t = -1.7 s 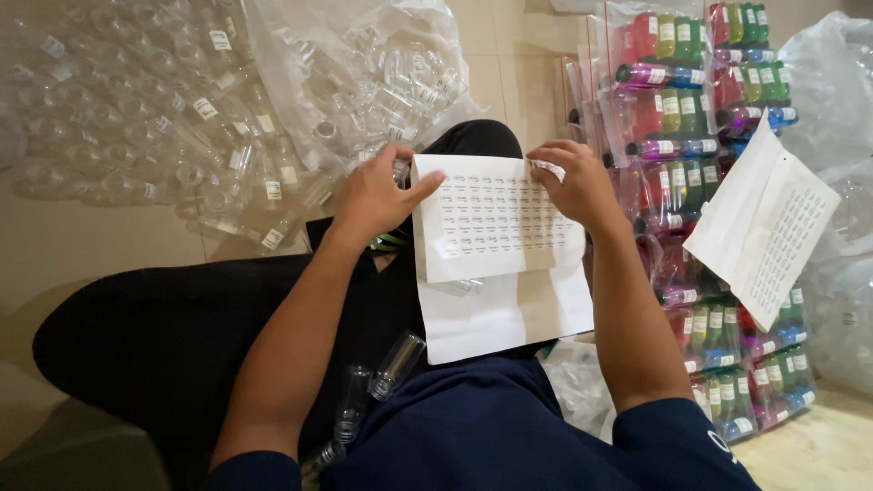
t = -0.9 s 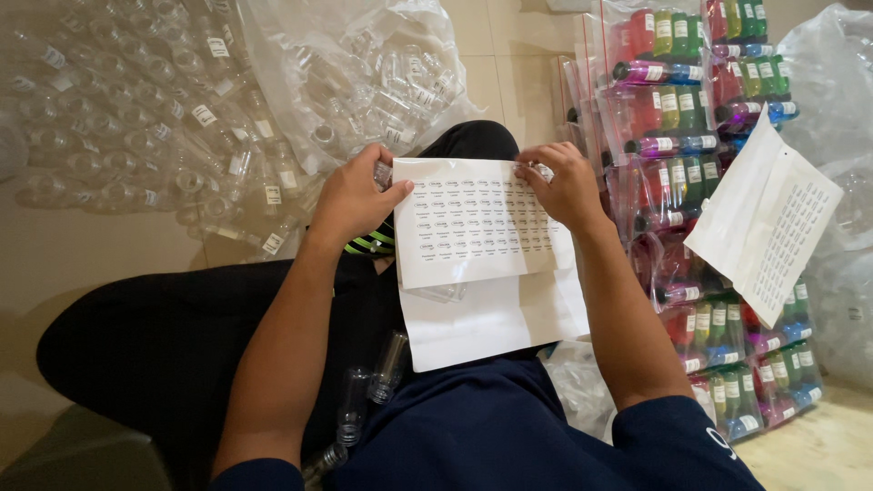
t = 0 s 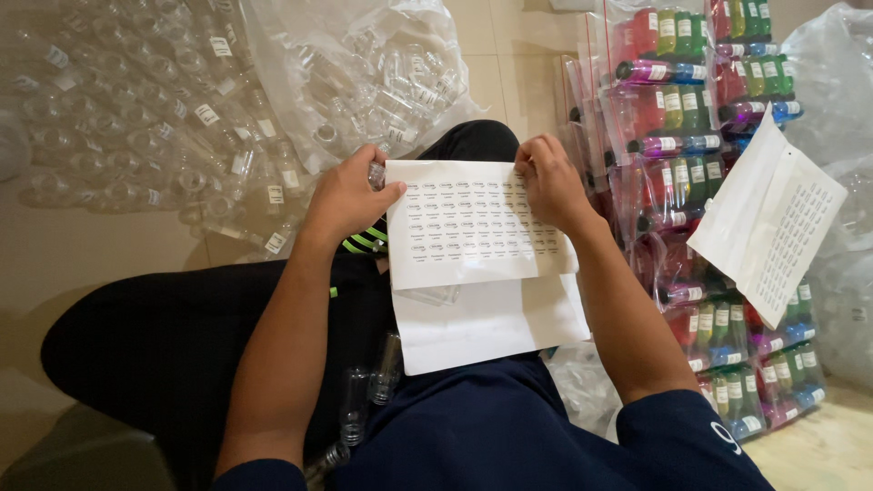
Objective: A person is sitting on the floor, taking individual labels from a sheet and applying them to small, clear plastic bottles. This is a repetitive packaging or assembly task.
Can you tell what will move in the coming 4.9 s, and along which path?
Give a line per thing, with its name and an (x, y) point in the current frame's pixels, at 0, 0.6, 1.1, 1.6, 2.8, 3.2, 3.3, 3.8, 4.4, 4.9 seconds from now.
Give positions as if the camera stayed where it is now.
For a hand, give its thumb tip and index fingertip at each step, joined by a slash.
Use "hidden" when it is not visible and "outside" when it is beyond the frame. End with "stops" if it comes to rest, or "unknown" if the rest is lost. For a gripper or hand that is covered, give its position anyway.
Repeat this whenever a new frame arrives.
small clear plastic bottle: (375, 175) (345, 145) (377, 135) (402, 142) (401, 144) (403, 148) (402, 150) (345, 116) (389, 77) hidden
small printed label: (522, 170) (523, 147) (453, 156) (428, 163) (414, 166) (411, 165) (410, 164) hidden hidden hidden
left hand: (406, 198)/(392, 177) (371, 131)/(356, 150) (392, 162)/(370, 102) (397, 173)/(393, 120) (394, 173)/(399, 128) (395, 168)/(405, 134) (398, 167)/(410, 136) (379, 136)/(356, 122) (389, 95)/(398, 60) (454, 124)/(445, 136)
right hand: (523, 169)/(523, 171) (536, 144)/(537, 142) (459, 158)/(467, 136) (445, 164)/(438, 157) (420, 175)/(441, 145) (414, 174)/(440, 147) (413, 173)/(440, 147) (503, 175)/(504, 156) (554, 183)/(542, 170) (533, 187)/(528, 171)

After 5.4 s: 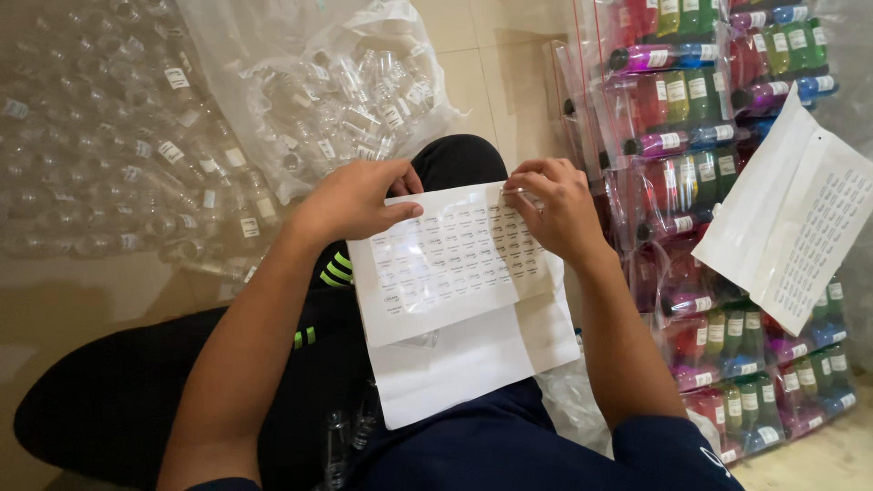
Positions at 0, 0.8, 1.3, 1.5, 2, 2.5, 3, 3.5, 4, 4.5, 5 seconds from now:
small clear plastic bottle: (337, 449) (337, 449) (329, 430) (280, 321) (308, 240) (307, 242) (317, 240) (322, 242) (322, 244) stops
small printed label: (510, 195) (505, 218) (475, 244) (464, 241) (378, 230) (341, 239) (336, 241) (327, 248) stops
left hand: (414, 221)/(414, 203) (289, 372)/(264, 373) (346, 427)/(323, 402) (294, 361)/(272, 322) (315, 253)/(309, 223) (312, 261)/(311, 221) (315, 256)/(321, 221) (309, 258)/(327, 223) (309, 260)/(327, 223) (313, 261)/(330, 225) (325, 260)/(329, 226)
right hand: (511, 203)/(510, 199) (532, 212)/(537, 206) (492, 242)/(495, 241) (479, 242)/(477, 237) (392, 237)/(389, 230) (353, 241)/(347, 239) (350, 241)/(349, 228) (338, 247)/(349, 227) (333, 249)/(349, 232) (332, 253)/(350, 235) (331, 258)/(347, 237)

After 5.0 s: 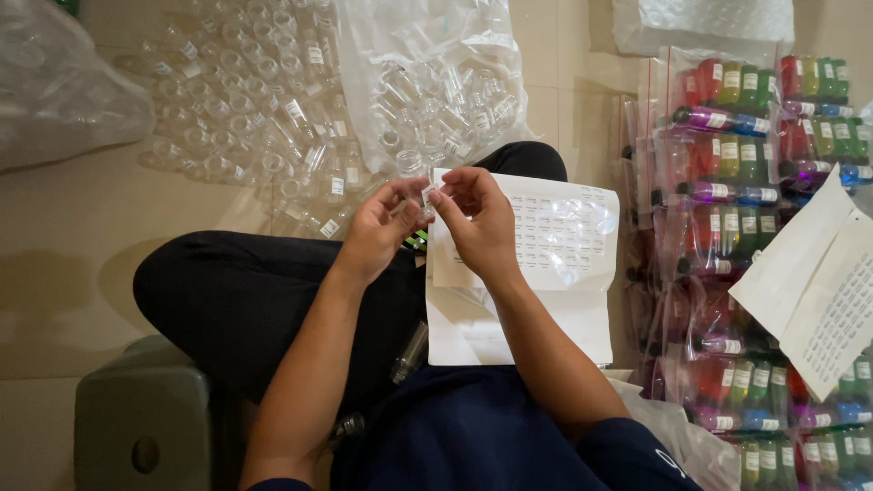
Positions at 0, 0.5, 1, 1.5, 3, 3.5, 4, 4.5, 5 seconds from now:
small clear plastic bottle: (420, 195) (417, 195) (396, 191) (424, 194) (491, 121) hidden hidden hidden hidden
small clear plastic bottle: (345, 428) (345, 428) (345, 428) (345, 428) (345, 428) (345, 428) (350, 430) (389, 336) (399, 197)
left hand: (418, 209)/(422, 187) (420, 208)/(423, 191) (391, 186)/(396, 178) (416, 204)/(422, 178) (437, 218)/(441, 212) (369, 161)/(385, 165) (323, 153)/(333, 154) (379, 283)/(444, 272) (429, 220)/(410, 205)
right hand: (431, 202)/(447, 189) (434, 204)/(442, 206) (435, 208)/(438, 213) (436, 203)/(441, 202) (471, 122)/(493, 119) (369, 399)/(364, 373) (367, 455)/(356, 417) (392, 364)/(393, 320) (559, 199)/(554, 185)

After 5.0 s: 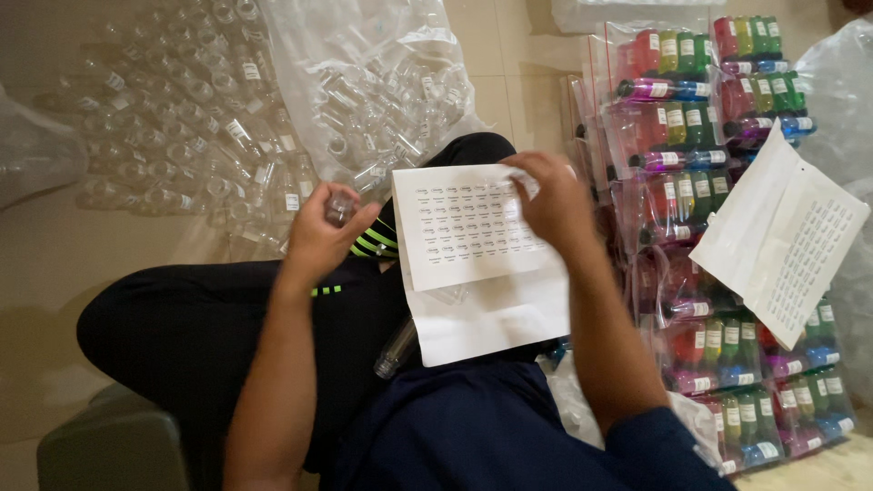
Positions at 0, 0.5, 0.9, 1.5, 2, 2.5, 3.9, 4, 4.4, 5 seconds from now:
white label sheet: (484, 254) (487, 257) (479, 262) (473, 260) (465, 266) stops
small clear plastic bottle: (340, 210) (369, 206) (359, 211) (354, 207) (346, 192) (363, 197) (377, 207) (377, 207) (378, 207) (382, 212)
small printed label: hidden hidden (536, 175) (548, 160) (462, 167) (392, 200) (386, 218) stops
left hand: (381, 228)/(362, 214) (405, 224)/(386, 207) (391, 227)/(375, 212) (382, 217)/(362, 207) (349, 215)/(338, 165) (371, 221)/(358, 176) (371, 230)/(375, 186) (372, 229)/(376, 186) (374, 232)/(379, 188) (376, 223)/(380, 186)
right hand: (510, 190)/(503, 176) (532, 182)/(526, 173) (524, 183)/(523, 175) (552, 164)/(551, 165) (486, 178)/(485, 169) (403, 213)/(405, 191) (402, 229)/(394, 182) (402, 229)/(394, 181) (402, 230)/(399, 183) (411, 227)/(415, 195)

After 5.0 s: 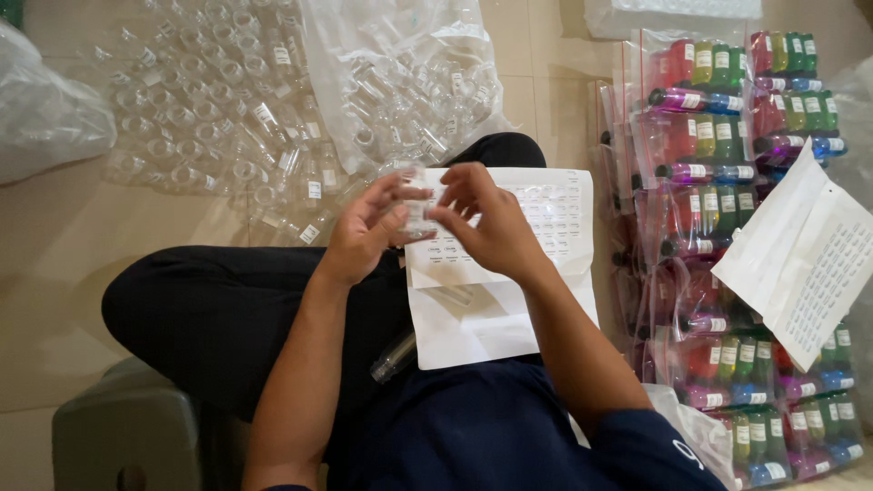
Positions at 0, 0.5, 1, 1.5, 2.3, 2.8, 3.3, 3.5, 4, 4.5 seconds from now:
small clear plastic bottle: (416, 203) (387, 101) (398, 82) hidden hidden hidden hidden hidden hidden hidden
small clear plastic bottle: (394, 356) (394, 356) (394, 356) (394, 356) (405, 353) (378, 196) (387, 170) (383, 165) (404, 169) (406, 173)
small printed label: hidden hidden (573, 191) (570, 189) (611, 181) (557, 193) (482, 188) (463, 189) (429, 185) (420, 190)
left hand: (407, 214)/(411, 177) (410, 99)/(390, 94) (417, 69)/(397, 77) (479, 112)/(474, 119) (411, 389)/(397, 355) (373, 213)/(376, 180) (402, 187)/(386, 153) (398, 189)/(378, 146) (401, 198)/(396, 155) (399, 201)/(398, 157)
right hand: (441, 220)/(447, 189) (578, 188)/(571, 177) (573, 193)/(574, 188) (572, 192)/(574, 187) (622, 193)/(625, 194) (569, 192)/(577, 187) (494, 188)/(498, 183) (478, 187)/(479, 180) (439, 194)/(446, 170) (433, 197)/(451, 168)

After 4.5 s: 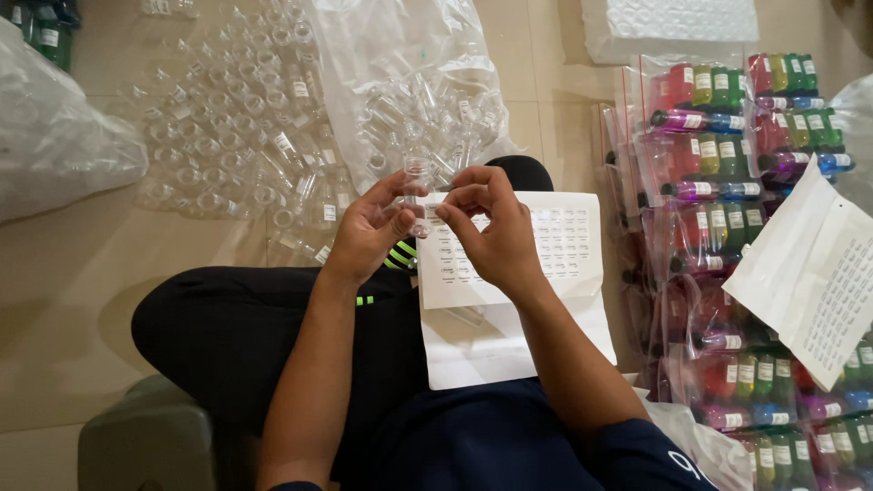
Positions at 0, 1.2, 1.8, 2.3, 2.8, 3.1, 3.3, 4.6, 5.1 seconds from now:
white label sheet: (509, 286) (509, 286) (509, 286) (519, 288) (512, 280) (515, 285) (517, 281) (513, 251) (529, 272)
small clear plastic bottle: (416, 195) (426, 209) (390, 114) hidden hidden hidden hidden hidden hidden
small clear plastic bottle: (465, 316) (465, 316) (465, 316) (465, 316) (465, 316) (465, 316) (465, 316) (534, 331) (338, 200)
left hand: (410, 221)/(409, 180) (428, 223)/(429, 192) (416, 121)/(387, 106) (442, 217)/(431, 212) (431, 226)/(421, 193) (430, 223)/(398, 213) (420, 247)/(403, 253) (546, 358)/(527, 309) (367, 205)/(321, 196)
right hand: (443, 217)/(459, 189) (440, 226)/(458, 200) (582, 235)/(590, 220) (604, 228)/(603, 206) (589, 224)/(611, 208) (596, 230)/(619, 211) (607, 228)/(630, 214) (578, 259)/(569, 251) (612, 267)/(614, 260)

